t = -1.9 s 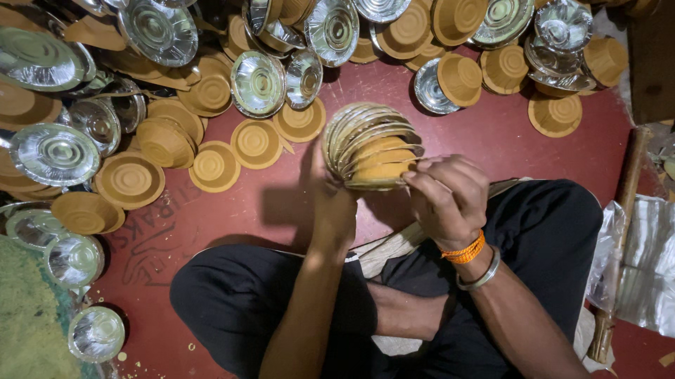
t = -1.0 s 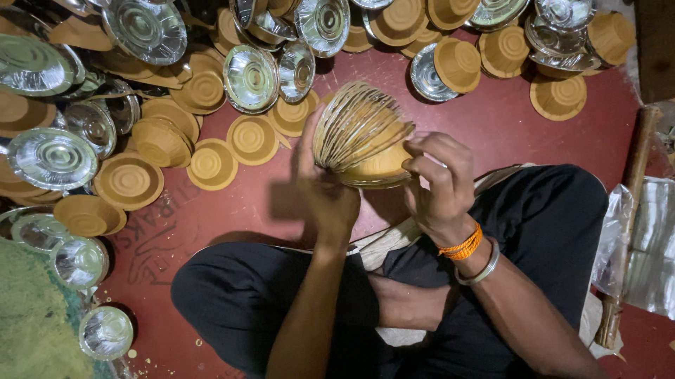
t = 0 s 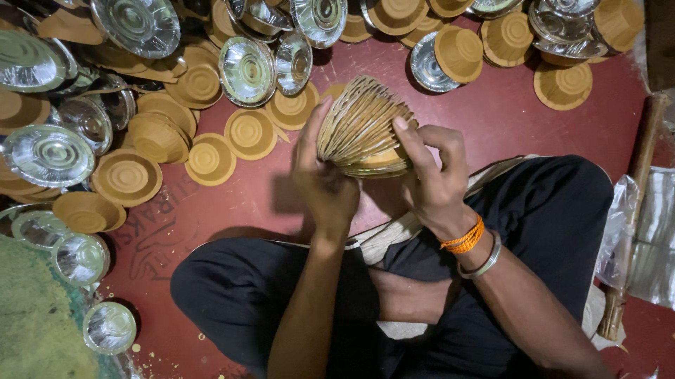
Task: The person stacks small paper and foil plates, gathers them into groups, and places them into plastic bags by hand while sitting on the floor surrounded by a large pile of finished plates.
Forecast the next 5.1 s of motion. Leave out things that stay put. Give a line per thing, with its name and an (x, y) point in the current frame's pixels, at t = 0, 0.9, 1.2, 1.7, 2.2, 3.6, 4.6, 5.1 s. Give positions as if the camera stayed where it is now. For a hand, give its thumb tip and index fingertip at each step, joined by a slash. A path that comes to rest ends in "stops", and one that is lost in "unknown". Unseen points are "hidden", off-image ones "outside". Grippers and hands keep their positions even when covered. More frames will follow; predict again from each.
stack of foil-lined paper bowls: (365, 128) (401, 194) (414, 193) (414, 193) (414, 193) (414, 193) (409, 147) (404, 201)
stack of foil-lined paper bowls: hidden (333, 163) (305, 179) stops
clear plastic bag: (617, 232) (617, 232) (674, 228) (454, 67) (371, 142) (433, 164) (409, 140) (395, 179)
left hand: (351, 151)/(322, 103) (324, 163)/(310, 135) (370, 138)/(345, 116) (391, 137)/(387, 118) (396, 135)/(402, 131) (386, 152)/(393, 154) (399, 157)/(388, 154) (419, 157)/(414, 153)
right hand: (416, 154)/(400, 120) (415, 173)/(406, 150) outside (476, 116)/(495, 97) (421, 148)/(422, 137) (486, 124)/(474, 114) (460, 146)/(455, 140) (415, 158)/(407, 161)

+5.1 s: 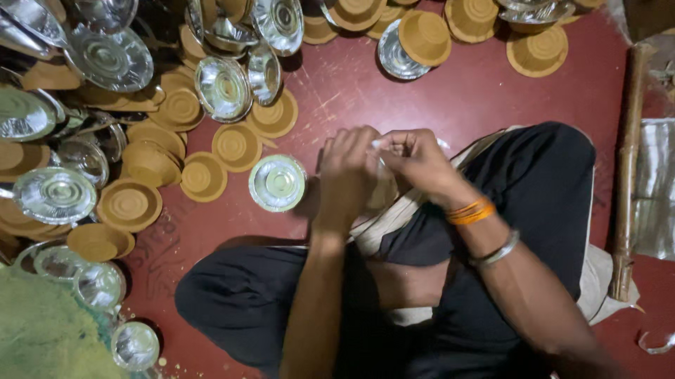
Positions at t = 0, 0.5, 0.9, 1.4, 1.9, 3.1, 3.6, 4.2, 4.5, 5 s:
stack of foil-lined paper bowls: (382, 187) (390, 177) (396, 176) (389, 167) outside hidden hidden hidden hidden hidden
stack of foil-lined paper bowls: (277, 183) (277, 183) (277, 183) (277, 183) (277, 183) (349, 132) (340, 132) (346, 135) (347, 138) (349, 141)
clear plastic bag: (381, 168) (383, 170) (395, 164) (387, 158) outside hidden hidden hidden hidden hidden
left hand: (381, 142)/(376, 139) (358, 134)/(356, 149) (382, 147)/(385, 153) (370, 137)/(367, 143) (329, 117)/(324, 109) (352, 149)/(324, 105) (324, 156)/(293, 107) (334, 148)/(301, 109) (333, 150)/(307, 111) (329, 157)/(311, 114)
right hand: (385, 144)/(378, 148) (402, 155)/(392, 150) (391, 140)/(387, 132) (388, 139)/(389, 135) outside (389, 123)/(387, 111) (387, 145)/(369, 127) (383, 150)/(375, 134) (386, 150)/(371, 122) (384, 151)/(375, 134)

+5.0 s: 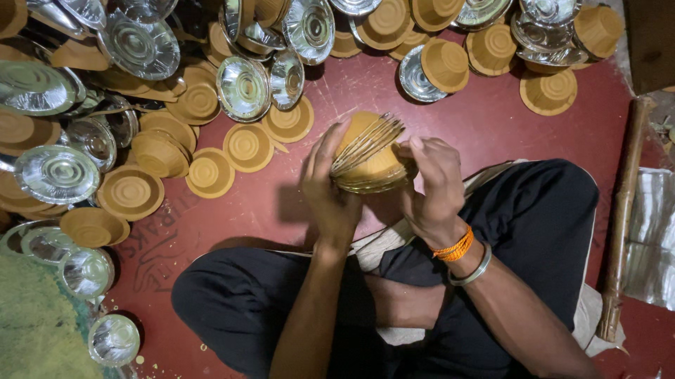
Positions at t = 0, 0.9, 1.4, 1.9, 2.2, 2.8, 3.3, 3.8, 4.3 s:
stack of foil-lined paper bowls: (371, 153) (371, 155) (383, 196) (392, 201) stops
small stack of foil-lined paper bowls: hidden hidden (358, 158) (288, 192) stops
clear plastic bag: hidden hidden hidden hidden hidden outside (470, 101) (413, 165) (411, 175)
left hand: (352, 167)/(341, 121) (353, 168)/(351, 123) (359, 176)/(356, 142) (352, 143)/(337, 119) (401, 165)/(396, 143) (388, 162)/(391, 147) (382, 159)/(395, 145) (398, 163)/(396, 137) (386, 168)/(391, 154)
right hand: (407, 167)/(406, 149) (407, 165)/(398, 133) (390, 178)/(390, 157) outside outside outside (485, 135)/(484, 128) (413, 157)/(404, 148) (427, 146)/(430, 160)

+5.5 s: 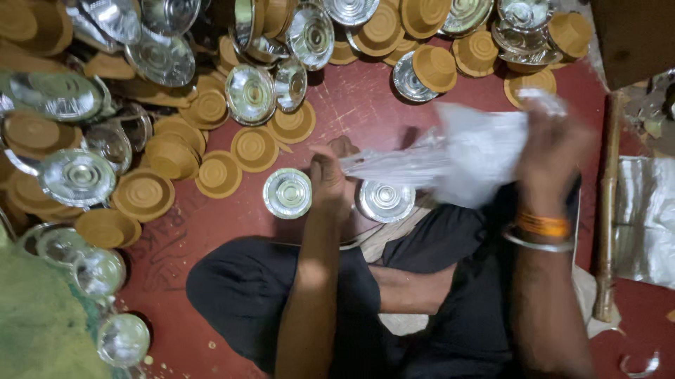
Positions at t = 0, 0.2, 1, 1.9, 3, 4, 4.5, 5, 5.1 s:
stack of foil-lined paper bowls: (386, 196) (386, 196) (386, 196) (372, 149) (402, 199) (376, 133) (392, 194) (395, 185) (394, 177)
clear plastic bag: (406, 166) (409, 163) (381, 177) (386, 137) (407, 183) (382, 136) (396, 181) (401, 169) (397, 164)
translucent white plastic bag: (487, 147) (587, 180) (619, 241) stops
left hand: (313, 147)/(342, 169) (314, 157)/(336, 154) (352, 133)/(352, 151) (342, 138)/(359, 129) (409, 151)/(402, 150) (345, 134)/(340, 144) (396, 149)/(384, 151) (390, 146)/(377, 148) (386, 145)/(375, 145)
right hand: (538, 120)/(536, 129) (642, 179)/(643, 170) (382, 154)/(379, 163) (408, 145)/(402, 108) (411, 146)/(406, 136) (431, 153)/(428, 144) (390, 159)/(385, 150) (390, 180)/(386, 160) (388, 169)/(390, 155)

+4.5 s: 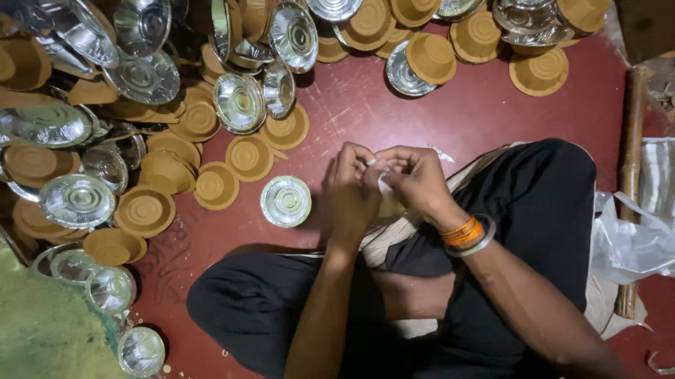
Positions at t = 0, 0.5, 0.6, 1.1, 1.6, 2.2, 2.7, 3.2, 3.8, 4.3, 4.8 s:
stack of foil-lined paper bowls: (388, 200) (389, 191) (387, 182) (384, 193) (375, 141) hidden hidden hidden hidden hidden hidden
clear plastic bag: (386, 189) (388, 178) (385, 172) (381, 179) (373, 128) hidden hidden hidden hidden hidden hidden
translucent white plastic bag: (631, 242) (631, 242) (631, 242) (631, 242) (631, 242) (631, 242) outside (482, 175) (417, 173) (413, 174) (412, 161)
wooden stick: (631, 192) (631, 192) (631, 192) (631, 192) (631, 192) (631, 192) (631, 192) (631, 192) outside outside outside
left hand: (381, 157)/(369, 160) (375, 155)/(362, 157) (372, 153)/(360, 154) (369, 160)/(364, 154) (361, 142)/(349, 147) (345, 130)/(340, 134) (362, 136)/(356, 138) (444, 190)/(446, 171) (407, 157)/(398, 146) (415, 150)/(402, 143) (424, 137)/(412, 129)
right hand: (380, 166)/(375, 156) (376, 191)/(370, 171) (376, 178)/(377, 163) (377, 184)/(371, 170) (408, 119)/(414, 109) outside (631, 259)/outside (496, 233)/(526, 193) unknown

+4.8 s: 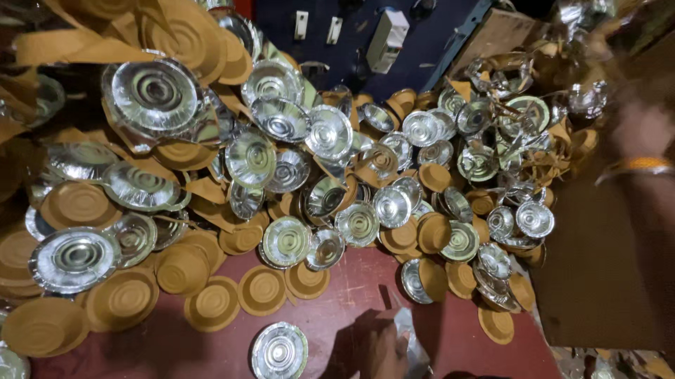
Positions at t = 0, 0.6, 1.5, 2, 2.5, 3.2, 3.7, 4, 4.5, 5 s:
translucent white plastic bag: (411, 345) (410, 344) (419, 343) (447, 339) (428, 334) (419, 344) (411, 353) (406, 358) (411, 344) hidden
wooden stick: (622, 183) (646, 176) (196, 180) (292, 127) (282, 230) (354, 232) (426, 193) (200, 322) (418, 304) (326, 254)
brown and foil punched scrap sheets: outside outside outside (32, 229) (7, 202) outside outside outside outside outside
left hand: (411, 333)/(401, 323) (421, 322)/(410, 312) (408, 307)/(395, 296) (413, 304)/(399, 293) (421, 306)/(408, 294) (414, 309)/(403, 298) (406, 325)/(395, 310) (397, 327)/(385, 321) (402, 321)/(391, 311) (398, 322)/(388, 305)
right hand: (625, 131)/(639, 114) (632, 202)/(640, 190) (274, 213)/(219, 178) (398, 215)/(379, 172) (253, 334)/(267, 301) (388, 303)/(387, 260) (388, 331)/(412, 290) (256, 376)/(241, 317) (503, 371)/(498, 334) (372, 314)/(375, 272)

